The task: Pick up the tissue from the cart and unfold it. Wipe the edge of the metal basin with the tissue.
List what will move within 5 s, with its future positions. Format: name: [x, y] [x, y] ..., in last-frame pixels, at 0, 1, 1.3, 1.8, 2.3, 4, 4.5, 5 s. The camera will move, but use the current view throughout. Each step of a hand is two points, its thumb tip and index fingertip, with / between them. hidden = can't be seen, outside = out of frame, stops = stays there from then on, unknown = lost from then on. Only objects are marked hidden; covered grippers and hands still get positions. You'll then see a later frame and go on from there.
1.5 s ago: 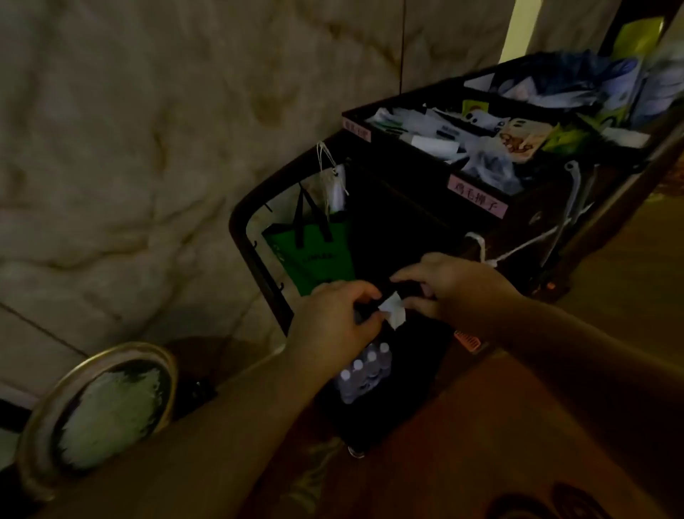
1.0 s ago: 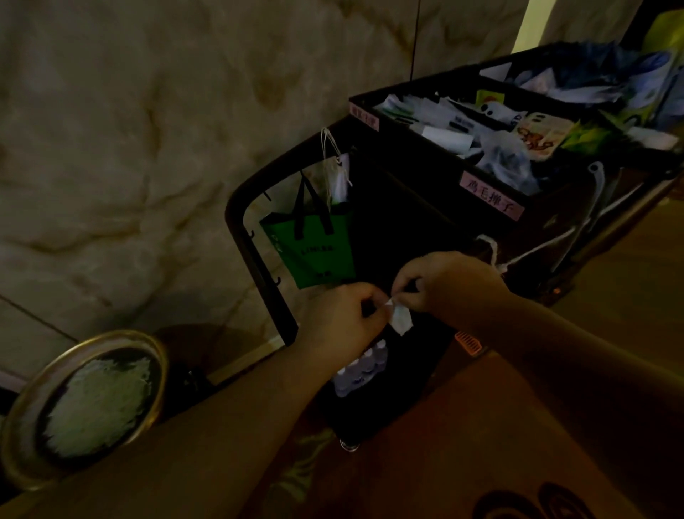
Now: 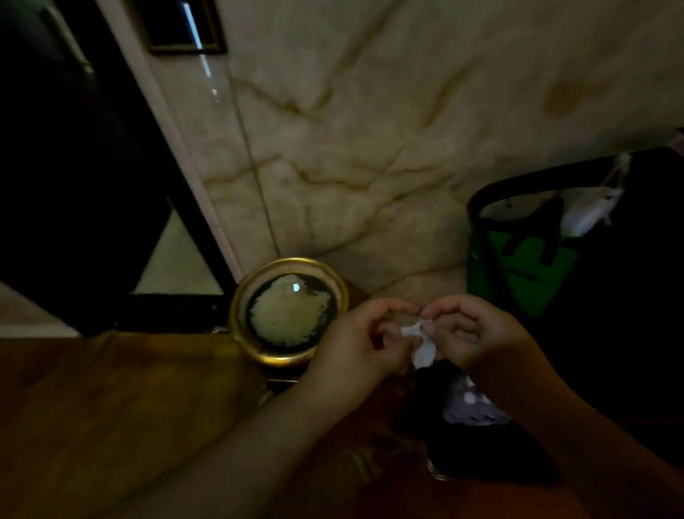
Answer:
small white tissue: [421, 344] [219, 377] [240, 367] [251, 349] [249, 355] [242, 350] [248, 353] [254, 357]
left hand: [414, 341]/[415, 313] [209, 397]/[205, 381] [234, 386]/[225, 381] [248, 364]/[240, 364] [240, 357]/[237, 349] [231, 369]/[241, 348] [235, 366]/[248, 345] [232, 353]/[244, 336]
right hand: [420, 330]/[422, 326] [230, 370]/[227, 346] [248, 361]/[242, 344] [257, 341]/[256, 334] [256, 351]/[263, 342] [243, 343]/[248, 343] unknown

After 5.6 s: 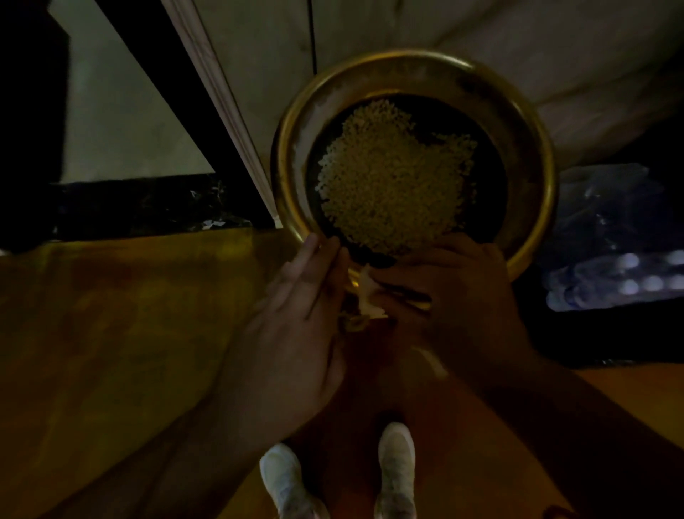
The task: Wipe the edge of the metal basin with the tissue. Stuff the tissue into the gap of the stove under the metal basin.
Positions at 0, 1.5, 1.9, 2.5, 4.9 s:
small white tissue: [370, 295] [444, 302] [459, 298] [477, 270] [411, 332]
right hand: [377, 293]/[377, 274] [457, 302]/[446, 280] [480, 294]/[458, 287] [486, 266]/[479, 257] [422, 333]/[421, 327]

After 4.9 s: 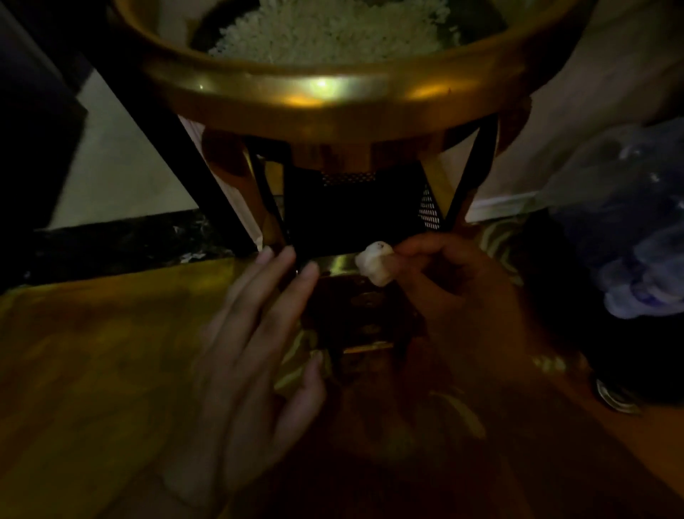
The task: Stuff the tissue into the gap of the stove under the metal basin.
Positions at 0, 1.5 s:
small white tissue: [375, 262] [344, 223]
left hand: [288, 349]/[269, 259] [326, 299]/[274, 217]
right hand: [393, 258]/[394, 254] [353, 212]/[355, 212]

